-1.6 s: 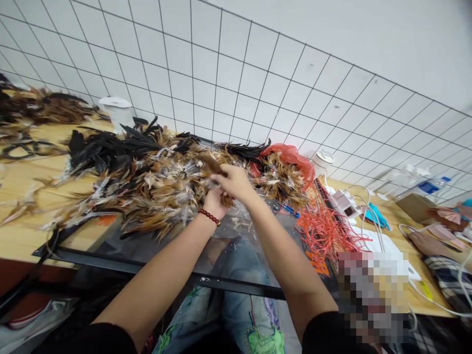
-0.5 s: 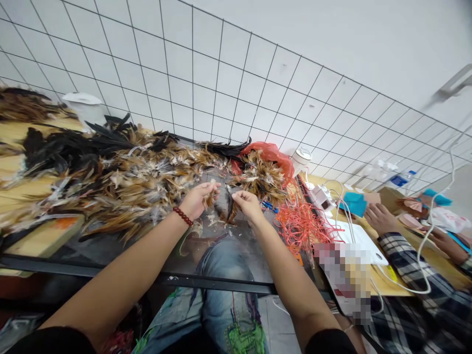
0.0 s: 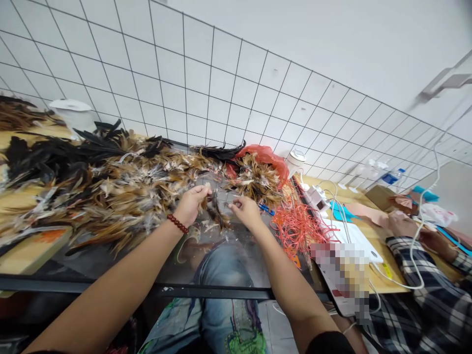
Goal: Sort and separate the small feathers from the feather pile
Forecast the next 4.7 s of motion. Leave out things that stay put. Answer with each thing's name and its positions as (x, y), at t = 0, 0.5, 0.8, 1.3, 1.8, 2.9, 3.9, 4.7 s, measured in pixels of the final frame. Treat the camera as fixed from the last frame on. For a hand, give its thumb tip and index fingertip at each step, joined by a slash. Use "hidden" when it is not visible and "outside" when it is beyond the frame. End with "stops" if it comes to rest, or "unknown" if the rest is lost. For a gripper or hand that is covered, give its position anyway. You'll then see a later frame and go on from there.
small bunch of brown feathers: (207, 200) (217, 206) (219, 208) (220, 213) (222, 214) (214, 206) (216, 206) (206, 203)
left hand: (210, 188)/(209, 192) (220, 193)/(220, 195) (222, 195)/(224, 196) (226, 201)/(224, 207) (230, 204)/(226, 212) (219, 192)/(217, 197) (221, 194)/(219, 201) (209, 184)/(207, 188)
right hand: (231, 205)/(232, 204) (219, 198)/(220, 205) (219, 198)/(222, 207) (227, 195)/(223, 187) (227, 196)/(228, 201) (224, 198)/(222, 197) (235, 193)/(236, 192) (226, 203)/(228, 202)

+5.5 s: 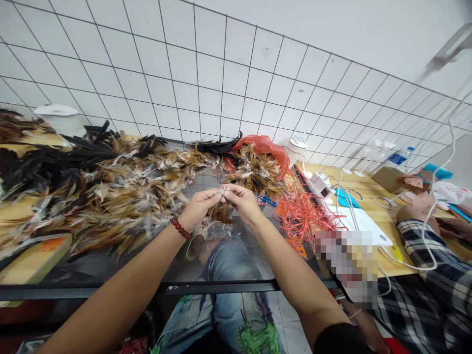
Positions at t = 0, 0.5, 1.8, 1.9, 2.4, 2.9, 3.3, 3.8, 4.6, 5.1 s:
small bunch of brown feathers: (221, 207) (220, 208) (218, 211) (218, 212) (218, 212) (218, 208) (210, 207) stops
left hand: (224, 196)/(223, 203) (224, 196)/(224, 201) (226, 197)/(226, 203) (227, 198)/(225, 207) (228, 200)/(227, 206) (225, 197)/(224, 202) (213, 187)/(213, 192) stops
right hand: (224, 194)/(223, 188) (223, 194)/(224, 191) (224, 197)/(224, 198) (225, 197)/(224, 197) (224, 196)/(222, 196) (226, 190)/(225, 193) (286, 191)/(283, 192) (291, 208)/(291, 209) (288, 199)/(285, 197) (302, 187)/(304, 187)

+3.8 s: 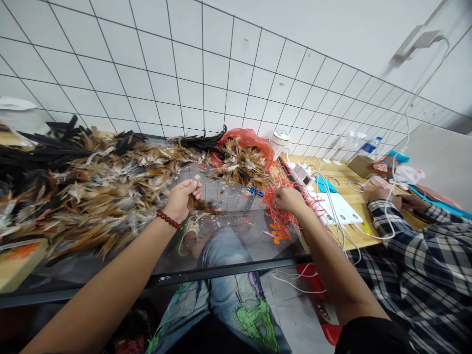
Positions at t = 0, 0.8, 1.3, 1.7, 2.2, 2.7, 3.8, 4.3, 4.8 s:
right hand: (277, 197)/(277, 198) (274, 189)/(271, 188) (285, 177)/(287, 177) (283, 184)/(279, 185) (282, 182)/(282, 182) (292, 161)/(290, 160) unknown

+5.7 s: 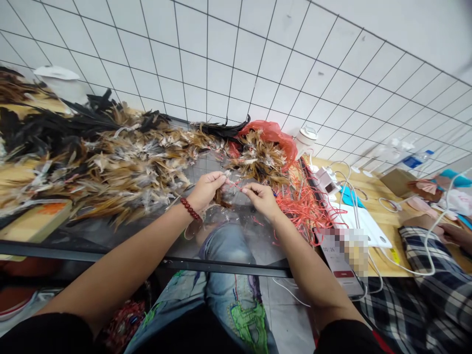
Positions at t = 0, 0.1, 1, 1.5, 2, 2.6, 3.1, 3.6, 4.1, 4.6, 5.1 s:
small bunch of brown feathers: (221, 194) (219, 194) (225, 196) (225, 195) (226, 196) (223, 193) (205, 184) (210, 186) (212, 189) (206, 189) (219, 192)
short pale pink string: (235, 184) (236, 184) (235, 190) (236, 188) (236, 192) (241, 181) (234, 181) (227, 180) (220, 179) (228, 167) (226, 180)
left hand: (230, 178)/(229, 184) (229, 176)/(228, 183) (234, 182)/(232, 188) (235, 182)/(232, 187) (235, 183)/(233, 189) (231, 177)/(229, 184) (204, 158)/(203, 165) (214, 166)/(213, 172) (218, 169)/(217, 176) (208, 162)/(210, 167) (222, 177)/(222, 185)
right hand: (243, 189)/(241, 190) (245, 187)/(243, 191) (233, 193)/(233, 192) (239, 190)/(243, 186) (235, 198)/(233, 194) (252, 184)/(254, 185) (302, 173)/(307, 169) (268, 205)/(265, 206) (219, 183)/(221, 181) (250, 172)/(247, 177) (234, 185)/(231, 185)

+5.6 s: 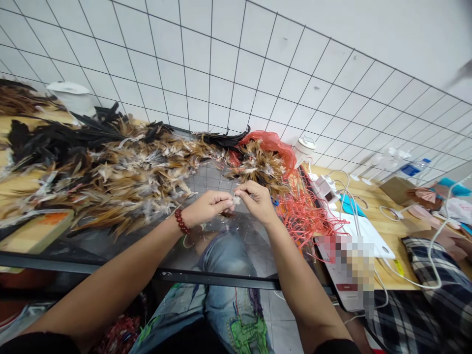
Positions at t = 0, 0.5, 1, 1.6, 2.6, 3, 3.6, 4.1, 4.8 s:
short pale pink string: (235, 199) (221, 198) (224, 189) (239, 197) (226, 191) (226, 195) (220, 176) (226, 186) (235, 189)
left hand: (236, 203)/(232, 213) (223, 195)/(223, 201) (220, 183)/(222, 190) (235, 204)/(235, 214) (225, 184)/(223, 189) (227, 187)/(226, 190) (227, 187)/(225, 187) (229, 190)/(226, 189) (234, 195)/(233, 193)
right hand: (237, 192)/(232, 195) (224, 204)/(222, 206) (227, 197)/(228, 203) (241, 187)/(239, 194) (233, 192)/(232, 184) (231, 196)/(224, 195) (230, 193)/(226, 193) (233, 187)/(232, 187) (240, 184)/(240, 185)

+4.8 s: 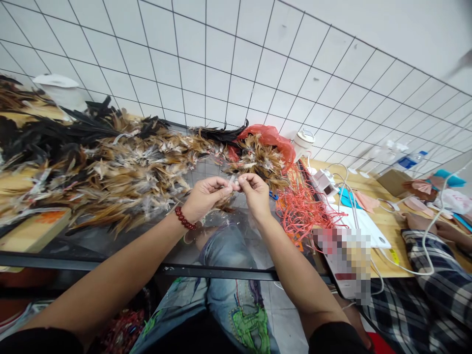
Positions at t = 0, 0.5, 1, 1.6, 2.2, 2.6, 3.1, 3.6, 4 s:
left hand: (234, 190)/(233, 188) (237, 190)/(234, 189) (236, 190)/(232, 188) (240, 192)/(233, 190) (238, 190)/(231, 189) (236, 192)/(233, 196) (232, 185)/(229, 187) (235, 191)/(233, 194) (228, 182)/(223, 183)
right hand: (240, 178)/(240, 180) (240, 176)/(241, 179) (235, 180)/(235, 179) (238, 180)/(246, 184) (238, 181)/(243, 184) (235, 183)/(240, 181) (237, 184)/(241, 182) (230, 188)/(233, 186) (231, 189)/(229, 188)

